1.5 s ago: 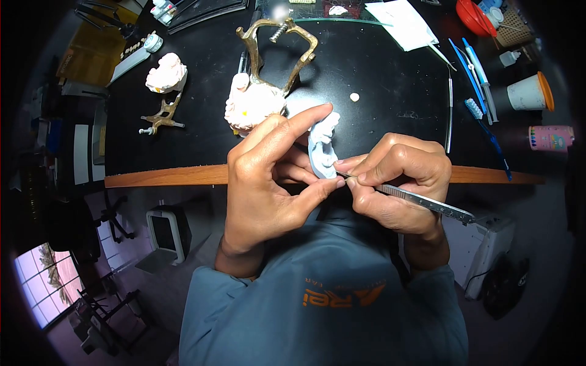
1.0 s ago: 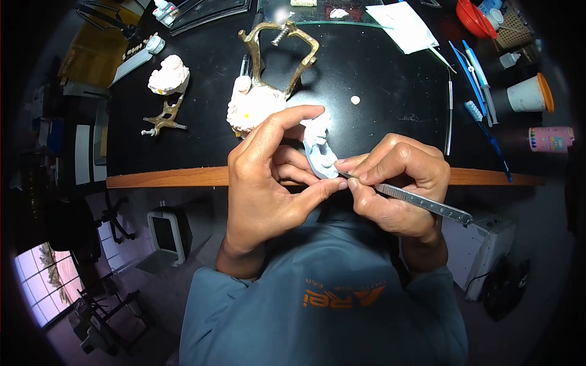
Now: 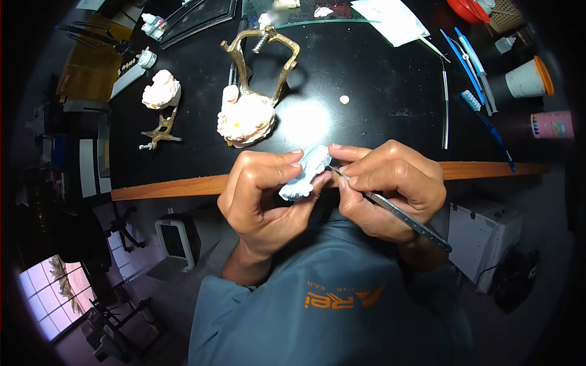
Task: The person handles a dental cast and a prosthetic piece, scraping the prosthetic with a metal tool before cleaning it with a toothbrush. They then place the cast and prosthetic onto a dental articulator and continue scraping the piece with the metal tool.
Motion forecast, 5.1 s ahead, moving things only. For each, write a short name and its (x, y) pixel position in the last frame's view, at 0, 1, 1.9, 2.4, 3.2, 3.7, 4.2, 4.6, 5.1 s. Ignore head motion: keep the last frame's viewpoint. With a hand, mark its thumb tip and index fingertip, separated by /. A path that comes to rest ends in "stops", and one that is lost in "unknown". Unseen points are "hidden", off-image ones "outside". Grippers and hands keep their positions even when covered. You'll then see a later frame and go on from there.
metal scalpel: (392, 209) (384, 183) (382, 188) (388, 166) (387, 174) (385, 175) (396, 180) (414, 170) (404, 179)
left hand: (329, 176)/(296, 167) (327, 184)/(299, 176) (334, 183)/(303, 172) (316, 177)/(293, 174) (316, 175)/(294, 176) (316, 175)/(292, 177) (320, 173)/(294, 175) (322, 177)/(290, 178) (314, 177)/(290, 178)
right hand: (340, 175)/(355, 180) (367, 175)/(371, 162) (352, 172)/(361, 167) (356, 155)/(364, 149) (349, 161)/(357, 151) (346, 163)/(355, 150) (353, 162)/(354, 153) (372, 150)/(372, 147) (355, 163)/(361, 158)

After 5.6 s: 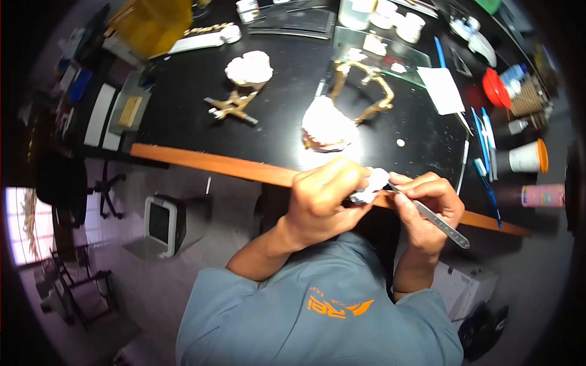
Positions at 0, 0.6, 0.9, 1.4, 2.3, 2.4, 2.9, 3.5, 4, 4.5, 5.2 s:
metal scalpel: (430, 216) (421, 229) (420, 230) (419, 230) (417, 230) (417, 230) (417, 230) (420, 230) (422, 232) (417, 233) (415, 235)
left hand: (375, 194)/(358, 185) (375, 191)/(359, 188) (376, 197)/(357, 188) (376, 198)/(357, 188) (373, 195)/(360, 181) (369, 196)/(359, 178) (372, 191)/(371, 168) (371, 194)/(366, 170) (377, 203)/(359, 193) stops
right hand: (399, 194)/(408, 195) (392, 199)/(402, 206) (390, 204)/(398, 206) (390, 202)/(399, 206) (390, 205)/(398, 207) (390, 205)/(397, 208) (391, 206)/(397, 209) (394, 204)/(401, 208) (392, 202)/(404, 208) (390, 203)/(400, 210) (390, 204)/(401, 212)

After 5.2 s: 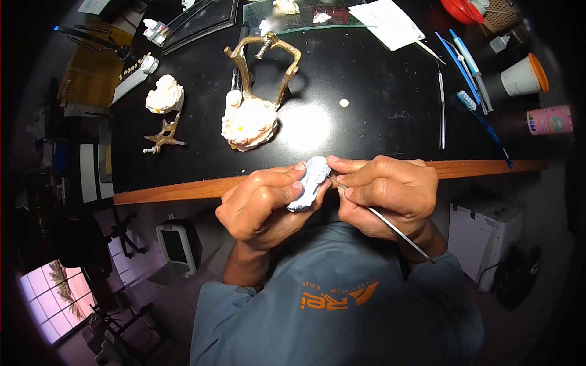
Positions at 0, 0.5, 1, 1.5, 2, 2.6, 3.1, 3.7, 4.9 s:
left hand: (329, 186)/(295, 186) (326, 193)/(289, 186) (320, 192)/(289, 178) (328, 189)/(296, 190) (332, 189)/(296, 191) (328, 189)/(295, 188) (319, 203)/(284, 182) (313, 194)/(294, 164) (316, 196)/(295, 173)
right hand: (341, 187)/(357, 194) (339, 191)/(358, 196) (339, 196)/(360, 199) (342, 189)/(356, 195) (337, 193)/(356, 198) (341, 193)/(363, 201) (340, 197)/(360, 203) (340, 206)/(357, 206) (341, 191)/(357, 198)

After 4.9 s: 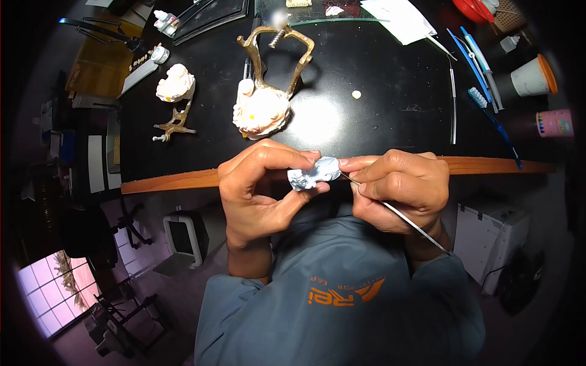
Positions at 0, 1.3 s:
left hand: (327, 186)/(306, 162) (342, 183)/(306, 180)

